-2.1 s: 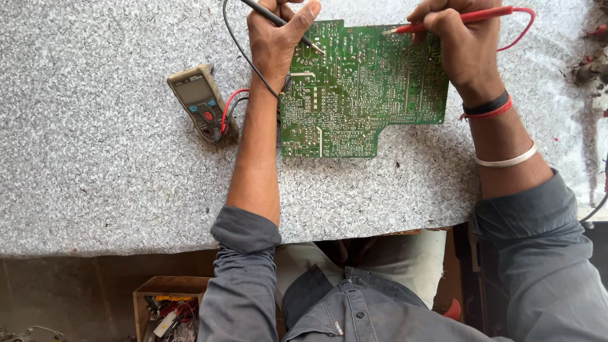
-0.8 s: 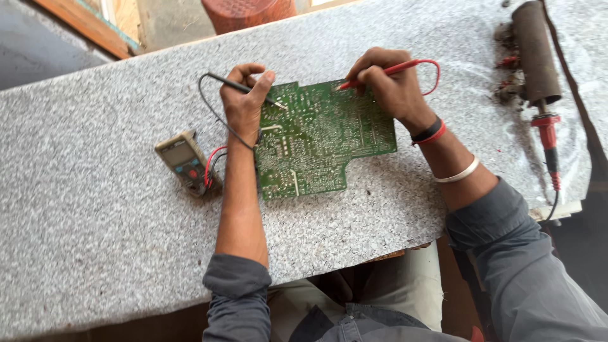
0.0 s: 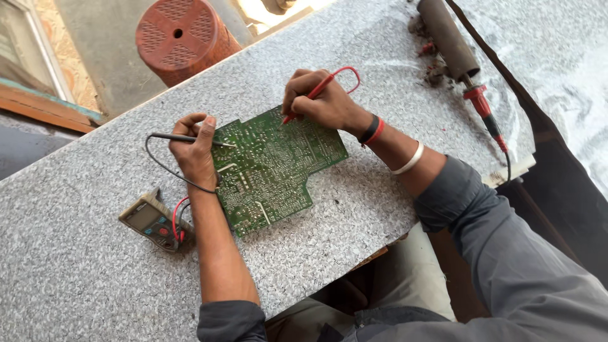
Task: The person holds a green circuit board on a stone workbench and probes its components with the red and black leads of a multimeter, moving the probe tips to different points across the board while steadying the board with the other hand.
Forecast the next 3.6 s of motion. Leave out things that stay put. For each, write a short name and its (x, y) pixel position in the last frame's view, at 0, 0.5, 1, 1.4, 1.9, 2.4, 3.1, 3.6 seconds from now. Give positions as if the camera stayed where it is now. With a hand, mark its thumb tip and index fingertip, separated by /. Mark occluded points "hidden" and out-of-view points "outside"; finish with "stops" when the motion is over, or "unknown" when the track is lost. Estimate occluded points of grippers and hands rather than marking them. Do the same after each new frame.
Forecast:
green circuit board: (275, 166) (274, 169) (279, 166) (285, 163) (286, 162) (285, 158) (285, 159) (283, 166)
red multimeter probe: (312, 95) (317, 92) (345, 91) (325, 95) (327, 92) (328, 70) (316, 71) (313, 78)
right hand: (299, 105)/(291, 114) (299, 105)/(296, 115) (335, 95)/(327, 106) (317, 94)/(308, 105) (315, 93)/(304, 105) (308, 61)/(292, 53) (301, 65)/(290, 72) (299, 71)/(286, 84)

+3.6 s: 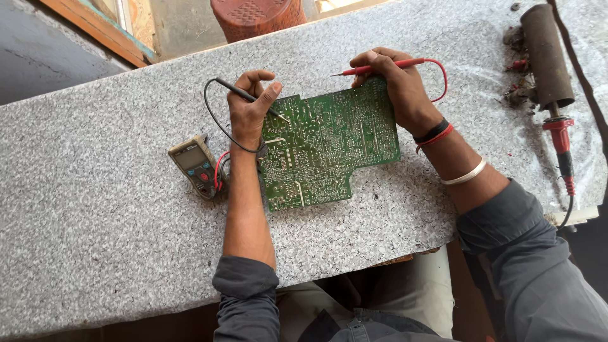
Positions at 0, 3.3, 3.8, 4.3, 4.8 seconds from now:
red multimeter probe: (384, 66) hidden hidden hidden (397, 91)
left hand: (279, 86)/(272, 79) (275, 85)/(278, 90) stops

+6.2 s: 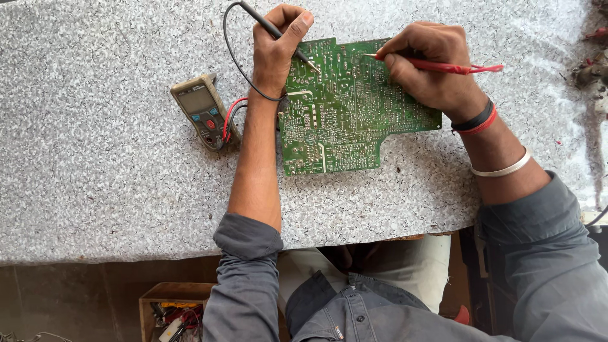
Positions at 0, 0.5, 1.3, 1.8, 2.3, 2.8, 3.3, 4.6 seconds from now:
red multimeter probe: (423, 65) (462, 48) (446, 57) (442, 54) (439, 50) (439, 49) (426, 47) (408, 59)
left hand: (307, 20)/(310, 26) (306, 21)/(310, 26) (304, 22)/(308, 27) (304, 22)/(309, 29) (305, 21)/(308, 36) (306, 23)/(310, 30) (309, 22)/(309, 27) (318, 26)/(318, 28)
right hand: (388, 56)/(385, 58) (430, 36)/(414, 50) (419, 53)/(406, 64) (414, 46)/(402, 59) (417, 40)/(399, 51) (413, 39)/(398, 52) (399, 31)/(395, 19) (384, 52)/(380, 38)

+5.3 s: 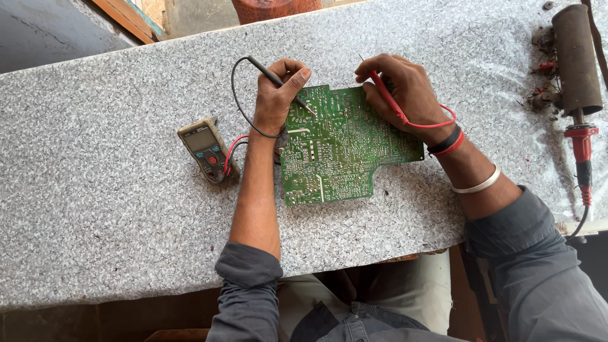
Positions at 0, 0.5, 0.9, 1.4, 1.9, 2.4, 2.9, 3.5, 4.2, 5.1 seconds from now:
red multimeter probe: (386, 93) (391, 92) (397, 93) (395, 93) (393, 93) (393, 92) (394, 91) (398, 93) (419, 73) (397, 84)
left hand: (307, 73)/(307, 75) (307, 73)/(307, 76) (306, 72)/(306, 75) (305, 71)/(305, 75) (301, 69)/(305, 76) (299, 69)/(303, 81) (299, 68)/(302, 83) (297, 68)/(302, 78) (297, 67)/(303, 45) (315, 100)/(321, 61)
right hand: (368, 87)/(361, 72) (366, 83)/(368, 68) (368, 79)/(372, 68) (365, 82)/(368, 68) (365, 83)/(367, 68) (365, 84)/(367, 69) (365, 84)/(367, 68) (366, 81)/(369, 67) (393, 64)/(385, 44) (389, 85)/(358, 62)

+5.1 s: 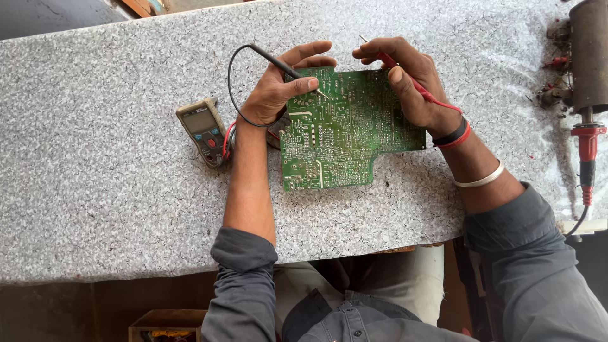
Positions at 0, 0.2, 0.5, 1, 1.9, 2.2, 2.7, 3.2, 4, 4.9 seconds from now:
green circuit board: (351, 126) (351, 127) (346, 125) (350, 122) (350, 124) (352, 125) (351, 126) (352, 126) (353, 125) (345, 105)
red multimeter probe: (404, 75) (404, 76) (408, 80) (415, 70) (417, 81) (421, 81) (415, 84) (422, 83) (427, 79) (448, 67)
black multimeter probe: (289, 70) (288, 71) (275, 64) (289, 69) (292, 71) (292, 71) (289, 71) (289, 71) (293, 73) (289, 69)
left hand: (318, 88)/(326, 47) (317, 88)/(325, 50) (307, 78)/(314, 45) (310, 76)/(315, 56) (316, 80)/(322, 48) (317, 82)/(326, 60) (316, 85)/(321, 41) (314, 86)/(321, 43) (316, 84)/(332, 63) (287, 59)/(281, 73)
right hand: (395, 75)/(364, 49) (398, 78)/(367, 50) (401, 72)/(372, 51) (447, 67)/(381, 59) (392, 82)/(382, 87) (395, 76)/(384, 84) (391, 79)/(381, 88) (395, 81)/(386, 92) (400, 83)/(387, 91) (426, 58)/(421, 76)

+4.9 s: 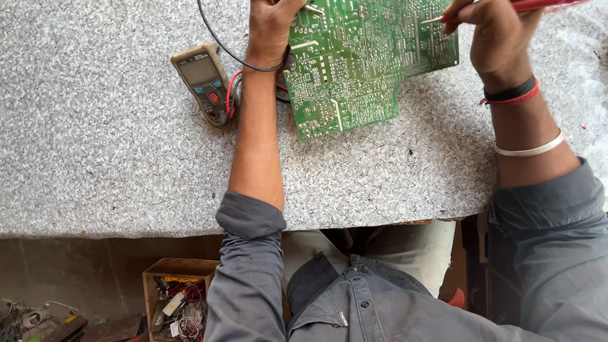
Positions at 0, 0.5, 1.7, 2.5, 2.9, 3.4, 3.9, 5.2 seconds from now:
green circuit board: (369, 55) (374, 67) (372, 71) (371, 72) (369, 72) (371, 71) (369, 73) (374, 71)
red multimeter probe: (503, 9) (467, 28) (472, 29) (468, 31) (463, 38) (471, 29) (462, 32) (446, 36)
black multimeter probe: (304, 7) (312, 11) (290, 1) (289, 0) outside outside outside outside
left hand: outside/(294, 12) outside/(300, 20) (318, 3)/outside (320, 6)/outside (318, 4)/outside stops
right hand: outside/(467, 21) (431, 32)/(417, 44) (439, 33)/(424, 45) (433, 33)/(420, 44) (427, 40)/(417, 51) (435, 32)/(422, 43) (428, 34)/(418, 41) (416, 29)/(404, 34)

